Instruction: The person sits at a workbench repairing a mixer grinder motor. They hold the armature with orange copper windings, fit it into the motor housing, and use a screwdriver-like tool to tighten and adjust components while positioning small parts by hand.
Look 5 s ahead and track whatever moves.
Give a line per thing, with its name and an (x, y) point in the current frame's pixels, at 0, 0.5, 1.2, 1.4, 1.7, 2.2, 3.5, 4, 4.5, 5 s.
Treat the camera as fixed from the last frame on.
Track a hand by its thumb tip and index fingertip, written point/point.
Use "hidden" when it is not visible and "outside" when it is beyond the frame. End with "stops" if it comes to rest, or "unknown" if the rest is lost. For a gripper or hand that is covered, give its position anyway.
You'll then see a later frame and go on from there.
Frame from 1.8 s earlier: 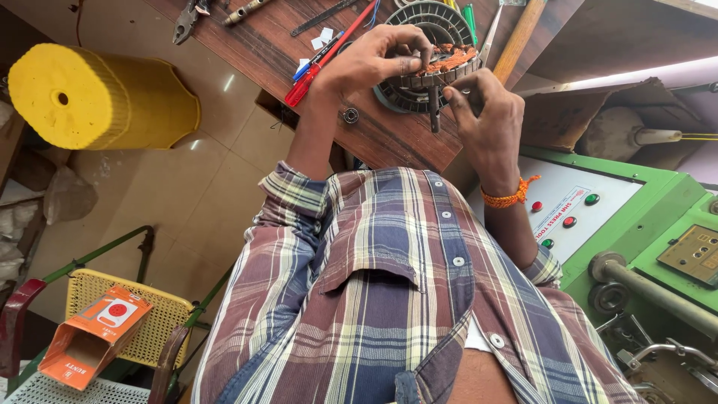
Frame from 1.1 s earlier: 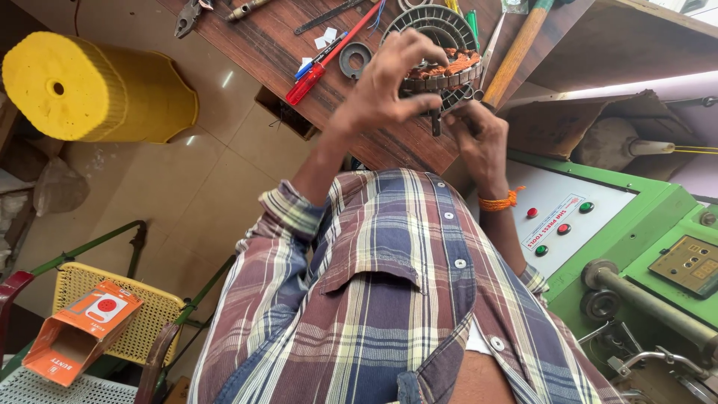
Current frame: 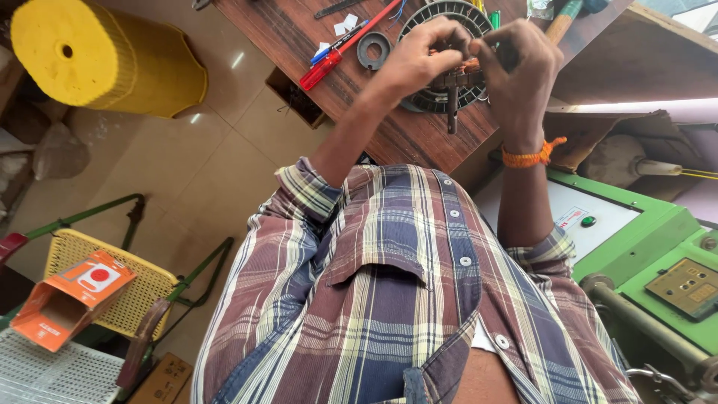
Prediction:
left hand: (462, 55)/(468, 50) (438, 70)/(443, 62) (466, 90)/(445, 63) (468, 76)/(446, 58) (461, 52)/(462, 40) (438, 75)/(450, 66) (456, 69)/(458, 61) (440, 84)/(447, 67) (459, 94)/(455, 74) (469, 60)/(459, 40)
right hand: (477, 43)/(488, 42) (441, 101)/(448, 101) (483, 64)/(487, 62) (472, 40)/(476, 37) (473, 39)/(486, 38) (442, 101)/(448, 100) (475, 62)/(485, 57) (450, 108)/(456, 111) (498, 75)/(506, 74) (471, 43)/(483, 34)

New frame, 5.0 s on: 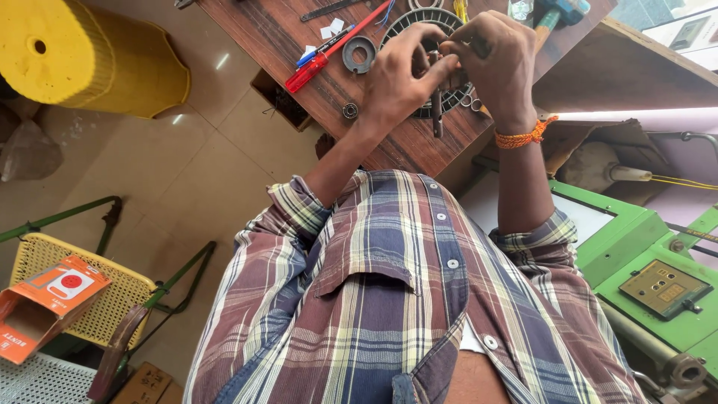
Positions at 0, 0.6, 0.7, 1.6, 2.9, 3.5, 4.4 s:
left hand: (448, 61)/(437, 42) (415, 77)/(420, 73) (419, 74)/(422, 70) (454, 94)/(455, 66) (448, 106)/(446, 72) (459, 77)/(443, 44) (422, 80)/(429, 75)
right hand: (450, 44)/(461, 37) (424, 106)/(430, 107) (430, 107)/(434, 112) (465, 47)/(465, 39) (472, 116)/(474, 109) (458, 49)/(464, 46) (436, 119)/(437, 117)

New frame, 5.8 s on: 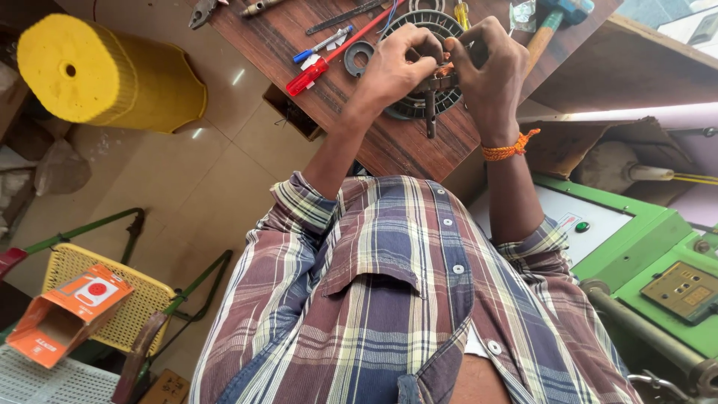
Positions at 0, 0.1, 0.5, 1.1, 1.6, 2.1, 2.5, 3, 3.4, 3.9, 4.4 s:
left hand: (437, 60)/(439, 54) (426, 67)/(431, 64) (416, 75)/(422, 71) (440, 100)/(438, 74) (449, 78)/(440, 57) (426, 75)/(429, 74) (416, 80)/(426, 72) (447, 100)/(427, 77) (453, 94)/(430, 74) (447, 106)/(427, 82) (450, 97)/(430, 76)
right hand: (451, 41)/(465, 44) (447, 56)/(462, 58) (414, 106)/(420, 105) (473, 106)/(475, 99) (453, 51)/(464, 45) (446, 76)/(458, 74) (425, 110)/(429, 109) (488, 99)/(491, 96) (455, 53)/(457, 47) (465, 112)/(465, 103) (461, 49)/(462, 41)

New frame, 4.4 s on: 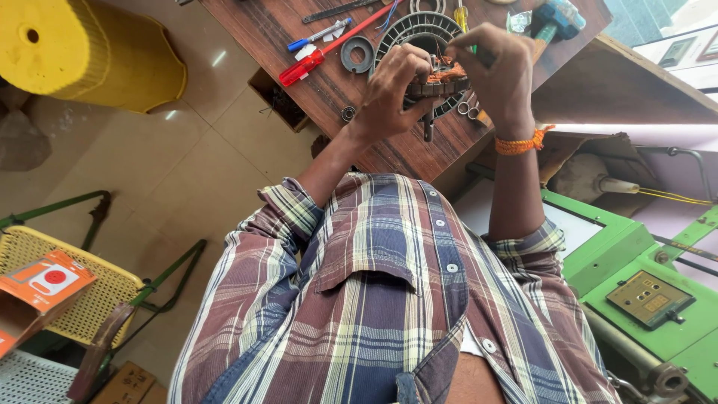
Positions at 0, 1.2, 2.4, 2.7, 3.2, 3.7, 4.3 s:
left hand: (441, 97)/(423, 74) (437, 95)/(431, 67) (410, 83)/(419, 79) (434, 102)/(434, 73) (437, 97)/(436, 71) (435, 65)/(440, 63) (426, 104)/(437, 60)
right hand: (455, 50)/(457, 42) (454, 104)/(459, 98) (421, 110)/(429, 113) (437, 114)/(439, 117) (450, 63)/(458, 58) (442, 57)/(453, 58) (423, 108)/(429, 109)

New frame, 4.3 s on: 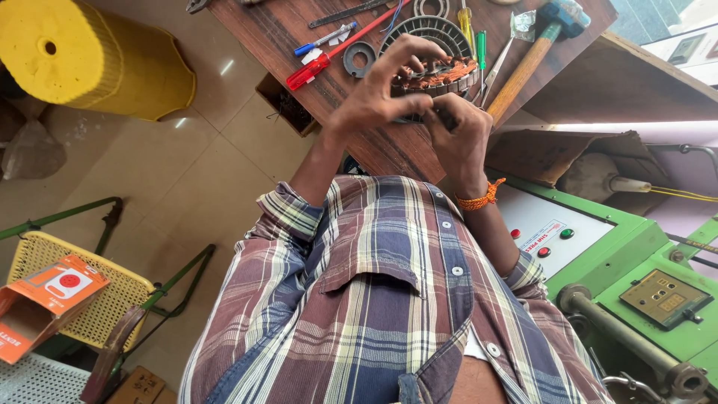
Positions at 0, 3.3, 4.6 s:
motor armature with orange copper windings and steel shaft: (438, 79) (431, 39) (443, 56)
right hand: (426, 108)/(432, 109) (442, 90)/(435, 73) (487, 73)/(487, 66)

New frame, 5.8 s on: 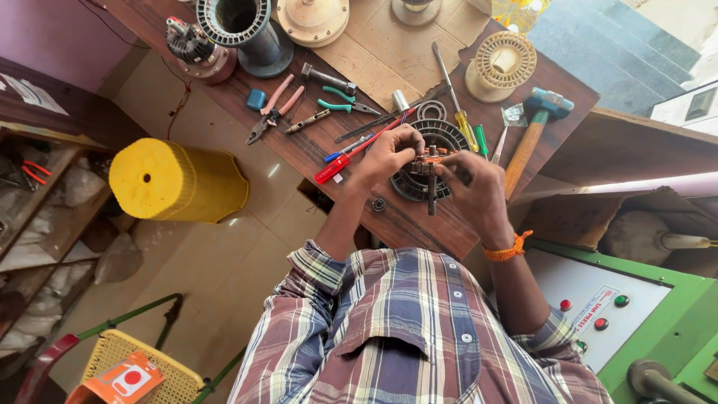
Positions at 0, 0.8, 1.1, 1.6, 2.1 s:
left hand: (415, 153)/(421, 151) (429, 153)/(436, 152) (443, 167)/(446, 145) (443, 177)/(435, 157) (429, 153)/(434, 149)
right hand: (438, 166)/(445, 162) (441, 195)/(439, 197) (459, 200)/(455, 196) (460, 137)/(459, 132) (441, 148)/(446, 142)

